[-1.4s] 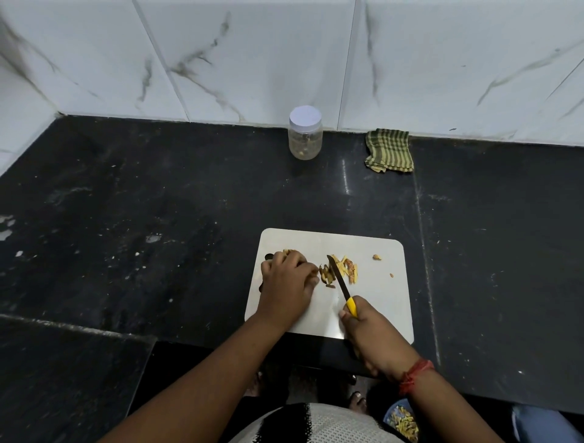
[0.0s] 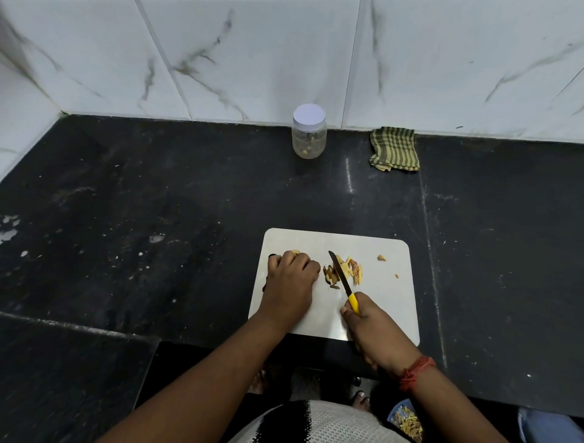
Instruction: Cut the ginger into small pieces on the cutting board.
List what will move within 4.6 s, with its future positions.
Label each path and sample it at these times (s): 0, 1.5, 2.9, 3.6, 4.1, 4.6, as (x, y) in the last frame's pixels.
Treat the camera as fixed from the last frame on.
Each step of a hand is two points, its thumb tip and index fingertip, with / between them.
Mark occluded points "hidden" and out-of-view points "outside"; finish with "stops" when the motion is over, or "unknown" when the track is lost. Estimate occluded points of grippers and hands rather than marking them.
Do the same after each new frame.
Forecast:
yellow-handled knife: (347, 287) (332, 299) (326, 299) (334, 314) (354, 302) (351, 277)
small ginger sliver: hidden (316, 279) (311, 280) (313, 283) (327, 273) (325, 263)
left hand: (311, 273)/(315, 271) (314, 305)/(311, 277) (312, 300)/(311, 279) (314, 303)/(311, 281) (327, 292)/(322, 273) (300, 269)/(305, 265)
right hand: (342, 303)/(348, 315) (330, 317)/(336, 325) (324, 321)/(331, 325) (343, 338)/(343, 340) (349, 318)/(354, 329) (348, 294)/(347, 296)

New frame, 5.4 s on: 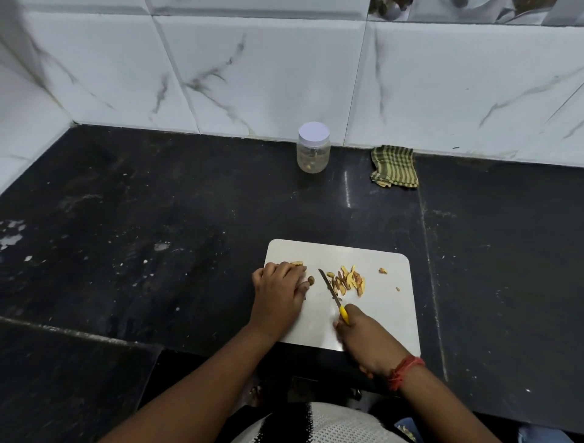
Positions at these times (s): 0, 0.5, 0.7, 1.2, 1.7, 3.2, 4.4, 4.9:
yellow-handled knife: (336, 299) (328, 300) (327, 299) (324, 298) (334, 314) (326, 298) (326, 295) (330, 292)
right hand: (334, 316)/(340, 324) (326, 316)/(334, 325) (324, 316)/(332, 324) (325, 319)/(329, 320) (342, 343)/(339, 334) (323, 315)/(329, 322) (324, 314)/(330, 320) (328, 312)/(331, 316)

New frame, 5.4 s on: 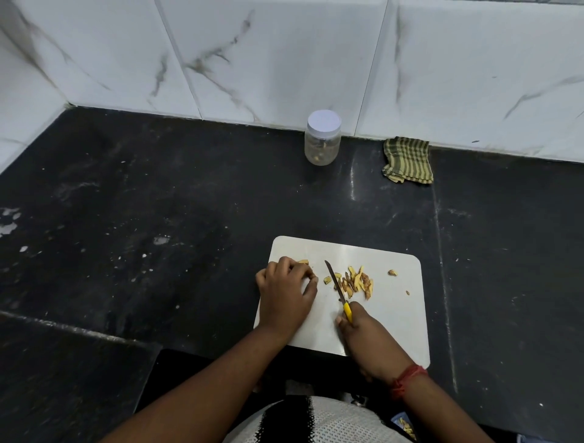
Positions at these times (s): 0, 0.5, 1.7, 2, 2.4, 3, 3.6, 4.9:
yellow-handled knife: (340, 294) (326, 296) (329, 304) (329, 303) (329, 302) (330, 301) (334, 303) (367, 299)
small ginger chunk: (314, 277) (312, 276) (314, 277) (315, 277) (314, 275) (318, 274) (321, 276) (333, 277)
left hand: (312, 277)/(307, 272) (310, 273)/(307, 271) (309, 275)/(306, 273) (312, 276)/(310, 273) (312, 273)/(310, 270) (313, 273)/(310, 269) (318, 270)/(324, 267) (328, 275)/(335, 264)
right hand: (337, 314)/(341, 319) (323, 315)/(330, 321) (328, 325)/(333, 326) (326, 324)/(333, 329) (322, 322)/(329, 330) (327, 322)/(333, 327) (334, 325)/(339, 328) (363, 319)/(367, 332)

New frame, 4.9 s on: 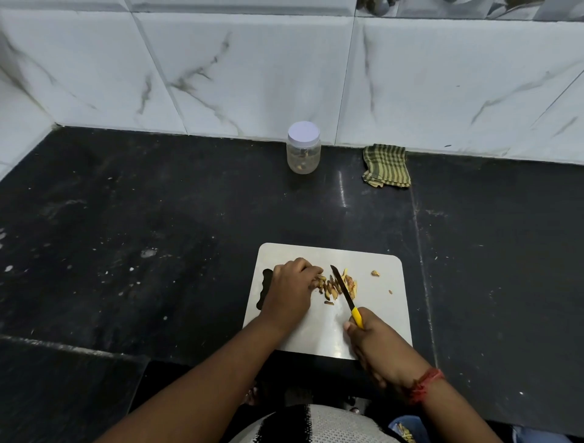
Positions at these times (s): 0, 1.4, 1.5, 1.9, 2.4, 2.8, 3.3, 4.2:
yellow-handled knife: (349, 299) (351, 290) (350, 290) (345, 293) (333, 298) (320, 294) (315, 293) (323, 308)
larger ginger chunk: hidden (295, 254) (296, 257) (301, 270) (302, 275) stops
left hand: (313, 278)/(320, 268) (287, 255)/(293, 249) (291, 256)/(292, 255) (306, 273)/(299, 267) (303, 274)/(303, 268) (303, 275)/(302, 272) stops
right hand: (346, 319)/(351, 331) (347, 311)/(353, 322) (346, 311)/(351, 323) (340, 312)/(345, 321) (328, 317)/(335, 328) (316, 311)/(321, 319) (312, 312)/(317, 318) (327, 333)/(329, 334)

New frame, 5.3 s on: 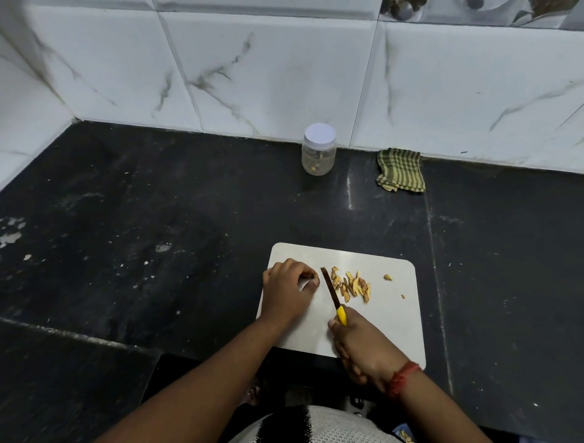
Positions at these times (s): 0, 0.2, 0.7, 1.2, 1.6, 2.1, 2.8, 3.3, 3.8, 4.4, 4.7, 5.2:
yellow-handled knife: (335, 299) (330, 297) (327, 297) (326, 297) (327, 299) (326, 300) (333, 312) (337, 299) (327, 297) stops
right hand: (331, 317)/(335, 329) (325, 314)/(330, 324) (325, 319)/(330, 322) (320, 317)/(326, 324) (321, 317)/(326, 318) (324, 331)/(328, 326) (331, 334)/(338, 340) (331, 316)/(335, 321) (320, 313)/(327, 320) stops

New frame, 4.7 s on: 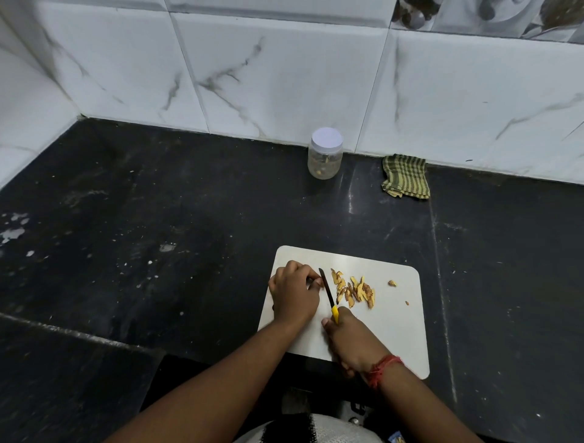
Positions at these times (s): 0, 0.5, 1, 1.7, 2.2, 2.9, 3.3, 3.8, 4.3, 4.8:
yellow-handled knife: (331, 299) (329, 299) (330, 297) (331, 300) (334, 305) (334, 299) (335, 302) (333, 304) (336, 311) (339, 317)
right hand: (324, 315)/(329, 322) (322, 317)/(331, 322) (321, 316)/(329, 326) (327, 321)/(335, 325) (328, 310)/(336, 316) (343, 319)/(343, 309) (341, 321)/(340, 317) (332, 324)/(332, 322) (342, 336)/(343, 317) (350, 351)/(344, 337)

